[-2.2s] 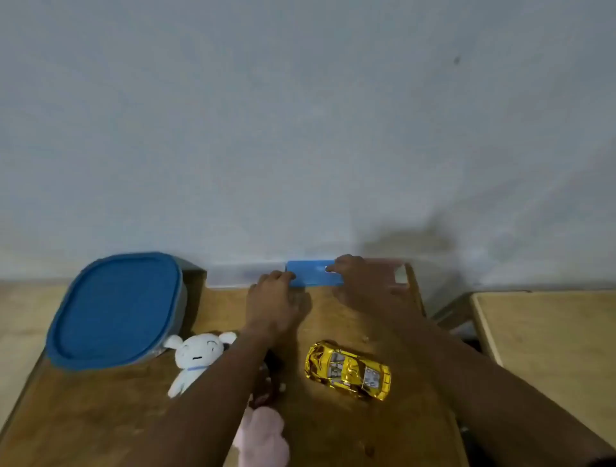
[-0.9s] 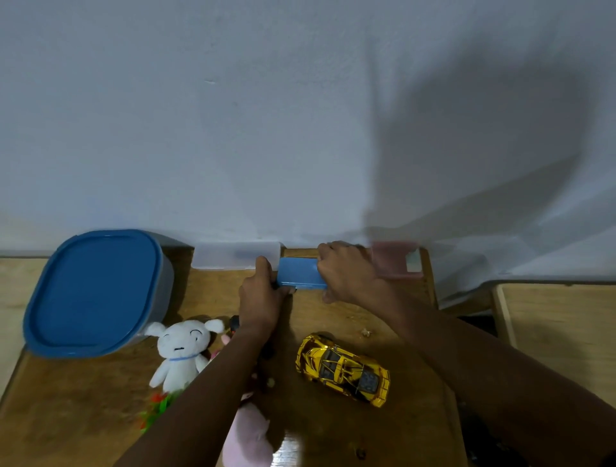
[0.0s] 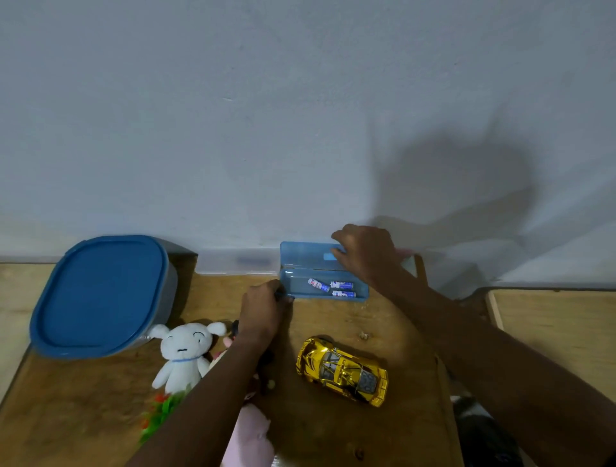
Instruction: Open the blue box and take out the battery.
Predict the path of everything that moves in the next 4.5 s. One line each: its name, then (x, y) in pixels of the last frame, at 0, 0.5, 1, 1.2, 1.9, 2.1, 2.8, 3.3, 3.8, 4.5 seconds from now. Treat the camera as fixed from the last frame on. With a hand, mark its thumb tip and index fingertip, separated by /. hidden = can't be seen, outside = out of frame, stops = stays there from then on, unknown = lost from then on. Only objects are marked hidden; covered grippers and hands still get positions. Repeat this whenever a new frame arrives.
small blue plastic box: (324, 277) (324, 276) (323, 276) (323, 276) (324, 274) (322, 274) (322, 275) (324, 276) (324, 273) (324, 262)
bunch of three blue and white batteries: (335, 288) (333, 280) (329, 286) (329, 282) (311, 282) (309, 287) (333, 310) stops
left hand: (290, 296)/(284, 292) (298, 295)/(286, 289) (297, 295)/(285, 291) (296, 296)/(286, 291) (296, 296)/(287, 290) (296, 297)/(287, 291) (294, 294)/(285, 290) (296, 297)/(287, 292) (300, 294)/(278, 281) (301, 276)/(291, 263)
right hand: (337, 247)/(342, 244) (361, 286)/(360, 282) (351, 283)/(345, 285) (340, 279)/(337, 276) (323, 278)/(320, 274) (321, 281)/(316, 275) (335, 317)/(328, 302) (338, 314)/(342, 309) (352, 261)/(366, 252) (354, 278)/(354, 265)

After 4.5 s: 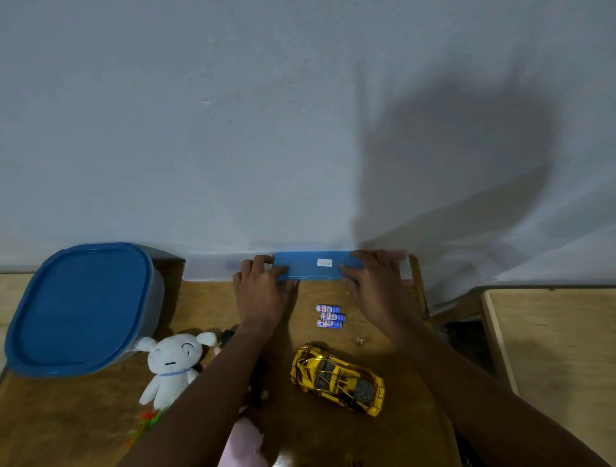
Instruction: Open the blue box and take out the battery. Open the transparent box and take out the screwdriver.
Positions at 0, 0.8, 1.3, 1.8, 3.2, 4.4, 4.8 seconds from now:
transparent plastic box: (226, 268) (223, 267) (221, 280) (219, 282) (225, 284) stops
black-handled screwdriver: hidden hidden hidden hidden (229, 290) (326, 334) (361, 381)
left hand: (294, 281)/(283, 267) (211, 288)/(184, 262) (210, 292)/(187, 273) (209, 292)/(181, 272) (207, 296)/(201, 297) (266, 350)/(260, 335) (327, 386)/(299, 361)
right hand: (348, 282)/(347, 268) (236, 282)/(225, 263) (234, 295)/(223, 275) (231, 295)/(227, 277) (256, 262)/(252, 266) (334, 348)/(328, 327) (360, 398)/(356, 372)

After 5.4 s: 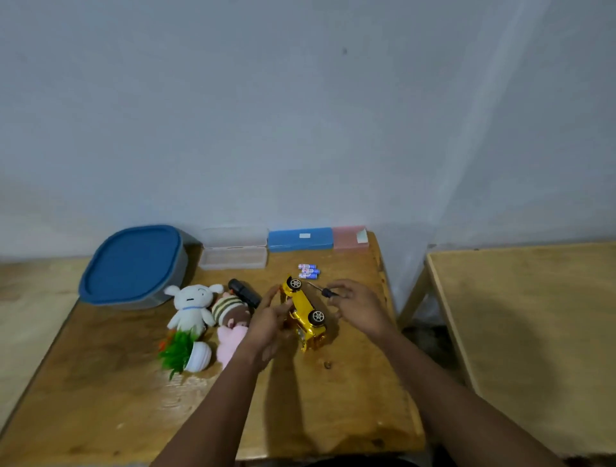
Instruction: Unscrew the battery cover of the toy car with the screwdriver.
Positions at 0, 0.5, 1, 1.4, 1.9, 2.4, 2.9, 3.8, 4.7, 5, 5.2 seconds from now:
black-handled screwdriver: (324, 291) (306, 266) (303, 248) (300, 252) (292, 256) (289, 261) (292, 247) (289, 257) (286, 249) (289, 245) (290, 253)
gold toy car: (306, 314) (276, 295) (274, 279) (272, 279) (270, 280) (274, 285) (278, 285) (278, 289) (284, 291) stops
black battery cover: hidden (278, 293) (276, 276) (274, 278) (273, 281) (276, 286) (280, 285) (280, 289) (287, 290) stops
left hand: (291, 305)/(286, 287) (269, 281)/(282, 281) (267, 262)/(275, 259) (264, 262)/(269, 251) (266, 265)/(265, 249) (267, 269)/(269, 254) (270, 267)/(274, 256) (270, 273)/(273, 265) (279, 274)/(276, 262) stops
right hand: (330, 300)/(324, 287) (299, 267)/(300, 267) (297, 248)/(297, 250) (294, 251)/(293, 252) (289, 259)/(287, 256) (280, 243)/(288, 250) (278, 247)/(275, 232) (288, 242)/(305, 257) (280, 246)/(276, 243) (280, 250)/(275, 241) (282, 235)/(292, 244)

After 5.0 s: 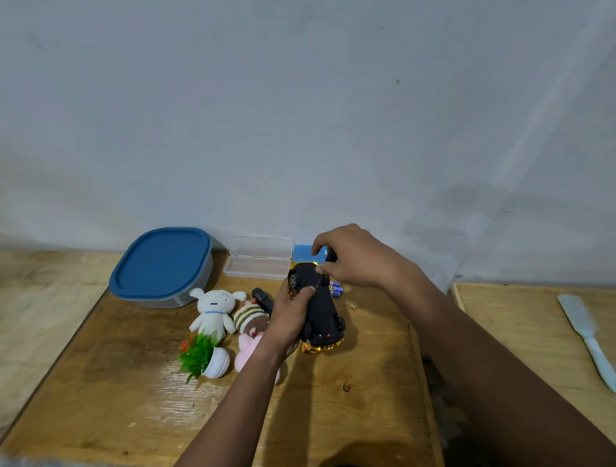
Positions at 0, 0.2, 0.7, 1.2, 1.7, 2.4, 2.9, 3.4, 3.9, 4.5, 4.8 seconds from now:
gold toy car: (316, 306) (315, 306) (312, 304) (313, 303) (311, 303) (313, 303) (309, 301) (305, 297) (305, 295) (305, 299) (304, 300)
black battery cover: (320, 305) (319, 306) (316, 303) (317, 303) (315, 303) (317, 303) (314, 301) (313, 297) (312, 297) (309, 300) (307, 301)
left hand: (314, 288)/(311, 276) (313, 288)/(310, 277) (309, 285)/(307, 274) (311, 286)/(309, 275) (313, 288)/(309, 275) (314, 287)/(309, 273) (311, 286)/(304, 271) (307, 281)/(297, 265) (306, 281)/(296, 263) (308, 285)/(302, 270) (307, 287)/(304, 273)
right hand: (319, 264)/(314, 254) (323, 249)/(330, 259) (323, 253)/(324, 253) (321, 250)/(316, 247) (325, 255)/(314, 249) (323, 261)/(302, 251) (335, 260)/(319, 259) (338, 267)/(334, 263) (330, 256)/(330, 262) (323, 269)/(324, 259) (319, 267)/(320, 264)

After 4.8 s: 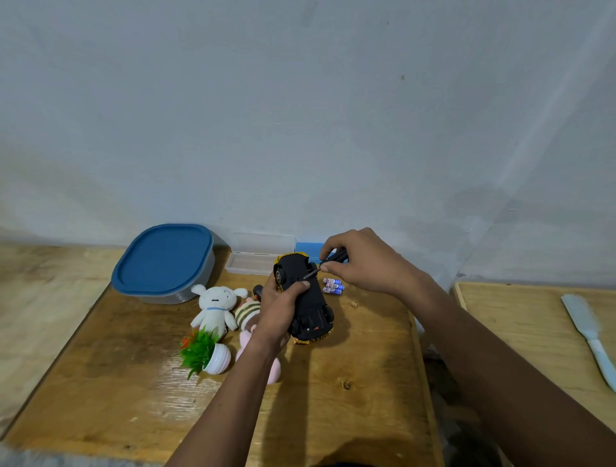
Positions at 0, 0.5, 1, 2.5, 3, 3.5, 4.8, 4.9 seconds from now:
black-handled screwdriver: (327, 262) (322, 259) (322, 260) (322, 260) (324, 263) (332, 256) (350, 279) (350, 280)
gold toy car: (304, 298) (303, 294) (304, 295) (304, 295) (305, 296) (307, 297) (335, 310) (336, 311)
black battery cover: (308, 299) (307, 296) (309, 296) (309, 296) (309, 297) (309, 296) (338, 310) (338, 310)
left hand: (308, 284)/(305, 271) (307, 283)/(303, 268) (308, 283)/(300, 266) (307, 282)/(299, 267) (308, 285)/(301, 269) (304, 288)/(307, 276) (336, 306)/(339, 281) (336, 306)/(341, 282)
right hand: (320, 264)/(321, 261) (333, 259)/(317, 254) (321, 254)/(316, 249) (320, 265)/(316, 255) (326, 265)/(316, 258) (333, 268)/(329, 259) (340, 289)/(341, 294) (341, 289)/(342, 296)

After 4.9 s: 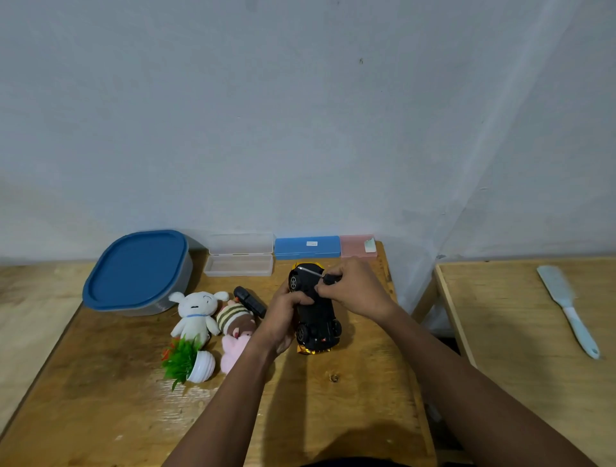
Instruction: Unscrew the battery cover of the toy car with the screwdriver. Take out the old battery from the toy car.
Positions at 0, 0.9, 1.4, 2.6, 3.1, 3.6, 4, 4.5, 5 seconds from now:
black-handled screwdriver: (323, 276) (358, 306) (386, 338) hidden hidden (358, 350) stops
gold toy car: (315, 308) (313, 325) (313, 353) (317, 350) (305, 334) (288, 317) (292, 322) (295, 324) (298, 314)
black battery cover: (317, 307) (315, 323) (316, 351) (319, 345) (305, 323) (323, 293) (327, 336) (325, 345) hidden
left hand: (314, 304)/(318, 278) (310, 317)/(316, 308) (311, 344)/(317, 335) (293, 314)/(321, 318) (284, 300)/(305, 304) (271, 285)/(296, 293) (277, 297)/(298, 302) (278, 295)/(304, 296) (282, 286)/(293, 287)
right hand: (318, 286)/(319, 292) (353, 314)/(362, 324) (372, 343)/(375, 351) (314, 332)/(314, 311) (296, 333)/(301, 313) (331, 293)/(322, 278) (333, 343)/(321, 332) (318, 305)/(315, 301) (305, 301)/(305, 294)

